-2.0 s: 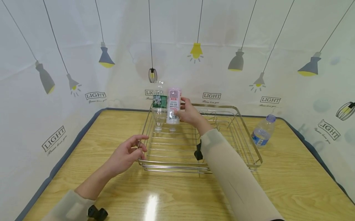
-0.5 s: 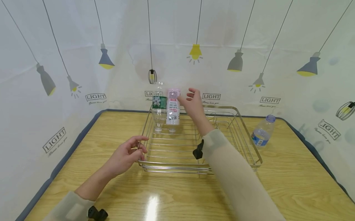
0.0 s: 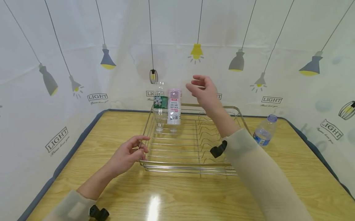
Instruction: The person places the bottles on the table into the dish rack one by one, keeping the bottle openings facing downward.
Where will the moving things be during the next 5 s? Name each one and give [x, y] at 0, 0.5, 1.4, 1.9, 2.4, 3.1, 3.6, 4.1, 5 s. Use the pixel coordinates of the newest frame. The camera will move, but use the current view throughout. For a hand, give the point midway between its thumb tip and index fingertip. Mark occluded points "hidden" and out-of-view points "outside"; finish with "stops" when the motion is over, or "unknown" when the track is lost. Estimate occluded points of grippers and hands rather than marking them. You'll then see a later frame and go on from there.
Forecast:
clear plastic bottle with blue label: [265, 131] [265, 131] [265, 131] [265, 131] [265, 131] [271, 116] [252, 108] [223, 120] [206, 133]
left hand: [149, 143] [149, 143] [149, 143] [149, 143] [149, 142] [146, 140] [148, 129] [175, 124] [194, 127]
right hand: [190, 82] [221, 93] [276, 110] [268, 124] [262, 128] [267, 113] [251, 107] [221, 116] [203, 129]

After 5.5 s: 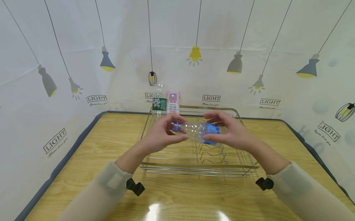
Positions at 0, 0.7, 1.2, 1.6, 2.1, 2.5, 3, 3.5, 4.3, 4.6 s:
clear plastic bottle with blue label: [199, 131] [190, 127] [191, 129] [191, 129] [191, 126] [189, 121] [191, 123] [192, 124] [201, 117] [202, 115]
left hand: [186, 129] [175, 127] [180, 129] [186, 130] [186, 128] [183, 122] [186, 123] [188, 124] [167, 129] [154, 131]
right hand: [204, 126] [207, 127] [207, 124] [205, 122] [206, 115] [204, 116] [199, 117] [196, 118] [204, 110] [205, 109]

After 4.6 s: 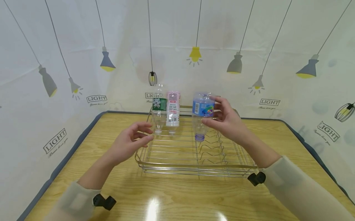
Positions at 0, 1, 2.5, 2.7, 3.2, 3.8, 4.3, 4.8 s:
clear plastic bottle with blue label: [202, 115] [198, 101] [177, 95] [180, 96] [185, 102] [188, 110] [188, 113] [188, 113]
left hand: [155, 131] [148, 144] stops
right hand: [205, 109] [202, 95] [181, 89] [184, 91] [188, 97] [190, 104] stops

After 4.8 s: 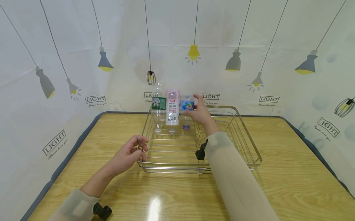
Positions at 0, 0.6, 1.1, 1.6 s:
right hand: [189, 103] [188, 103] [189, 103] [194, 96]

